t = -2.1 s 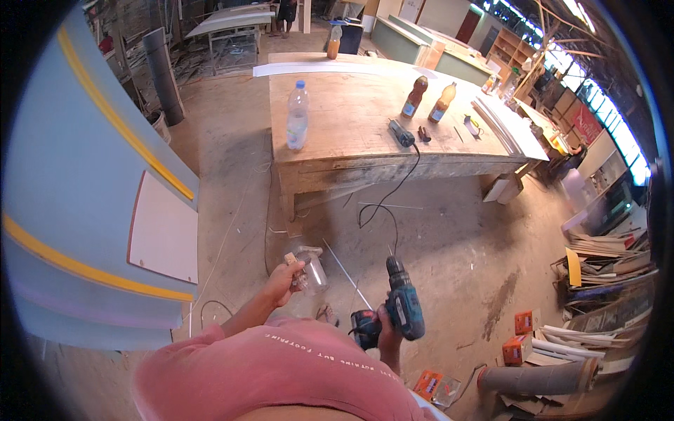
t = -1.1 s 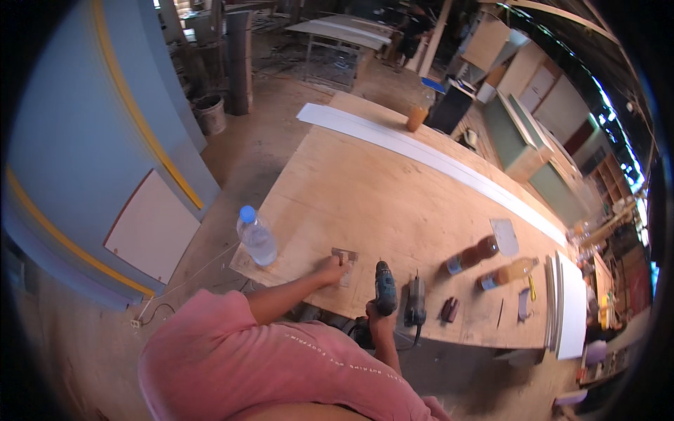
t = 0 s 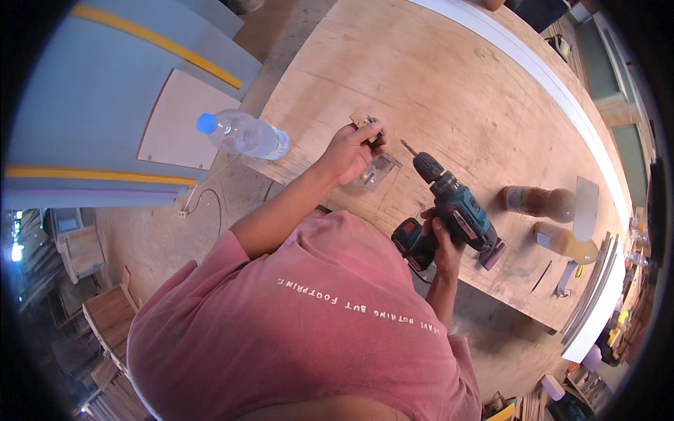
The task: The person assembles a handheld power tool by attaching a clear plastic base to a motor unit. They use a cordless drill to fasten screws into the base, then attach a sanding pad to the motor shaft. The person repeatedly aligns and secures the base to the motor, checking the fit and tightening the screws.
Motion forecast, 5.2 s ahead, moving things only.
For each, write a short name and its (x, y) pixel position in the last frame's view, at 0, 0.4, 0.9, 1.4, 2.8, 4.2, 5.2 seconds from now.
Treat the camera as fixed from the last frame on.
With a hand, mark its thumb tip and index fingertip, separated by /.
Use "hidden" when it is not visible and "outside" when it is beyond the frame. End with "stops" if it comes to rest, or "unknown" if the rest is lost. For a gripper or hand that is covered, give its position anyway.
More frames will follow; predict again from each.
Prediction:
teal cordless drill: (453, 214) (448, 213) (447, 220) (441, 236) (455, 251) (421, 234) (419, 229)
clear plastic router base: (377, 173) (377, 173) (377, 173) hidden (384, 167) (378, 146) (382, 150)
small wooden block: (360, 119) (371, 119) (375, 127) (390, 152) hidden (358, 139) (365, 149)
left hand: (374, 124)/(377, 125) (390, 122)/(393, 125) (394, 130)/(398, 132) (410, 160)/(410, 158) (383, 196)/(368, 162) (371, 170)/(350, 131) (378, 173)/(358, 141)
right hand: (435, 220)/(437, 206) (428, 218)/(428, 206) (427, 224)/(428, 212) (422, 239)/(424, 223) (438, 258)/(440, 245) (399, 238)/(399, 233) (402, 236)/(402, 225)

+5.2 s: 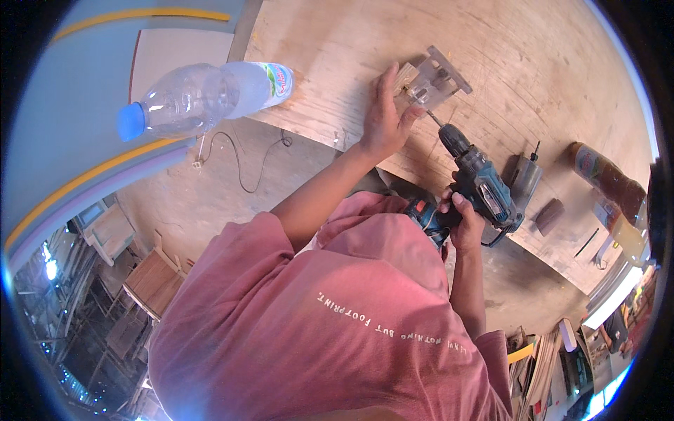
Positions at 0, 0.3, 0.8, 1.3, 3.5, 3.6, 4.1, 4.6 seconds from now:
left hand: (426, 112)/(394, 65) (428, 111)/(395, 66) (418, 107)/(386, 73) (419, 104)/(385, 67) (421, 102)/(397, 66) stops

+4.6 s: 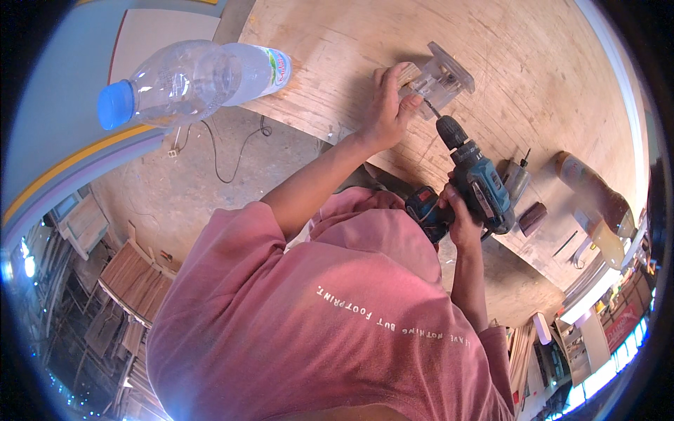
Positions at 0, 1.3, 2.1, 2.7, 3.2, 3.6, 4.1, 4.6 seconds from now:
teal cordless drill: (474, 188) (471, 186) (531, 167) (502, 31) (507, 53) stops
clear plastic router base: (440, 82) (442, 83) (435, 83) (428, 83) (401, 72) (412, 87) stops
small wooden block: (409, 74) (410, 73) (404, 76) (403, 75) (376, 64) (380, 84) stops
corded router motor unit: (515, 181) (515, 181) (515, 181) (515, 181) (515, 181) (515, 181) (491, 165) (535, 286)
left hand: (421, 98)/(402, 62) (422, 97)/(405, 62) (418, 95)/(403, 62) (423, 112)/(395, 58) (394, 96)/(366, 43) (452, 193)/(461, 159) (494, 174)/(476, 166) (508, 287)/(510, 240)
right hand: (449, 190)/(449, 177) (446, 189)/(448, 175) (510, 166)/(517, 145) (504, 51)/(514, 28) (479, 206)/(465, 207) (418, 251)/(428, 238) (456, 269)/(459, 257) (519, 245)/(517, 232)

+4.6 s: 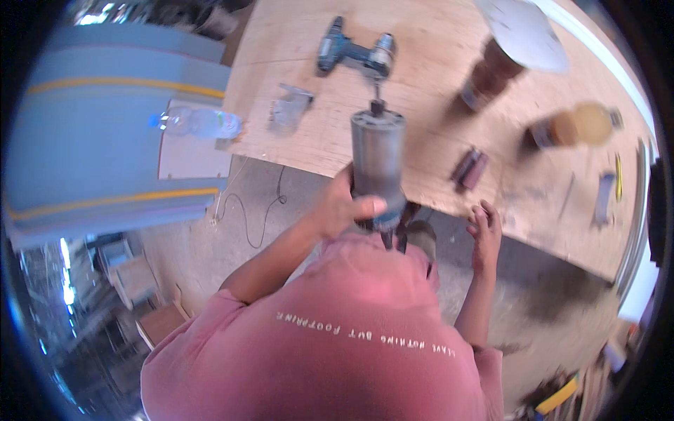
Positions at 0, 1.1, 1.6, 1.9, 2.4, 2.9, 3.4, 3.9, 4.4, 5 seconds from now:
corded router motor unit: (377, 166) (390, 154) (396, 151) (400, 150) (394, 137) stops
curled maroon sandpaper sheet: (470, 169) (472, 164) (474, 165) (473, 165) (475, 167) (414, 153) (378, 159) (358, 138) (238, 162) (360, 129)
left hand: (382, 203)/(383, 165) (407, 171)/(374, 159) (408, 167)/(368, 145) (407, 169)/(371, 143) (386, 165)/(360, 151) (405, 162)/(380, 138) (366, 140)/(379, 142) (340, 113)/(359, 125) (213, 144)/(301, 143) (338, 106)/(366, 120)
right hand: (479, 210)/(481, 203) (464, 169)/(487, 167) (465, 171)/(489, 168) (466, 170)/(488, 167) (479, 173)/(493, 168) (421, 163)/(440, 139) (411, 172)/(413, 163) (413, 167)/(403, 156) (421, 286)/(398, 229) (425, 169)/(409, 156)

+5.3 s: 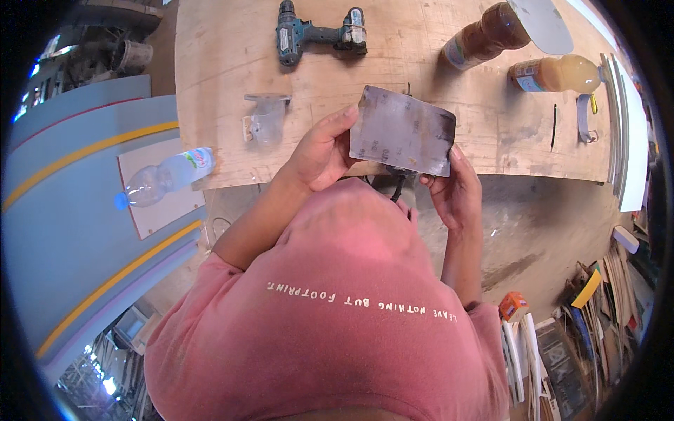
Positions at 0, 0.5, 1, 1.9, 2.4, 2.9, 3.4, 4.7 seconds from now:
corded router motor unit: (408, 124) (408, 124) (408, 124) (406, 134) (407, 136) (411, 136) (432, 138) (405, 127)
curled maroon sandpaper sheet: (402, 132) (407, 135) (396, 151) (354, 119) (365, 119) (364, 117) (373, 113) (376, 106)
left hand: (352, 105)/(378, 111) (357, 107)/(384, 111) (366, 133)/(370, 127) (343, 116)/(336, 105) (354, 118)/(348, 105) (353, 116)/(348, 103) (358, 111)/(354, 91) (359, 101)/(369, 78)
right hand: (459, 148)/(437, 140) (463, 153)/(442, 138) (436, 166)/(426, 153) (400, 154)/(437, 142) (395, 148)/(428, 142) (401, 150)/(425, 145) (423, 172)/(441, 134) (393, 146)/(409, 124)

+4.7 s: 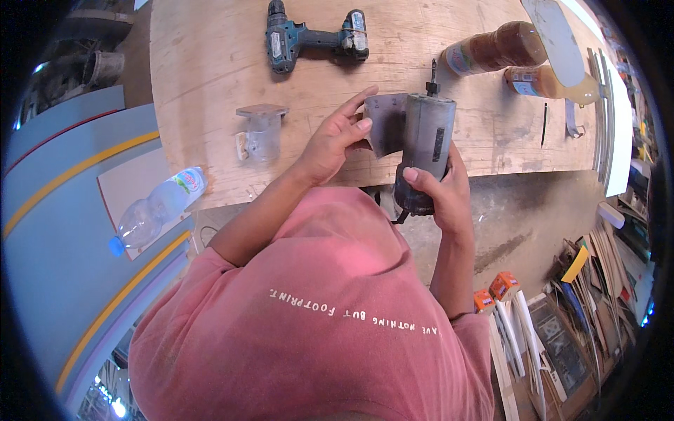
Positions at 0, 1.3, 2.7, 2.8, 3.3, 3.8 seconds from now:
curled maroon sandpaper sheet: (386, 123) (400, 120) (400, 124) (401, 124) (408, 124) (409, 128)
left hand: (371, 120)/(377, 91) (408, 135)/(401, 85) (405, 120)/(404, 84) (403, 115)/(403, 83) (410, 110)/(406, 78) (409, 105)/(409, 86)
right hand: (410, 170)/(420, 142) (399, 162)/(423, 135) (398, 163)/(419, 136) (399, 164)/(419, 137) (403, 164)/(421, 136) (406, 172)/(424, 135)

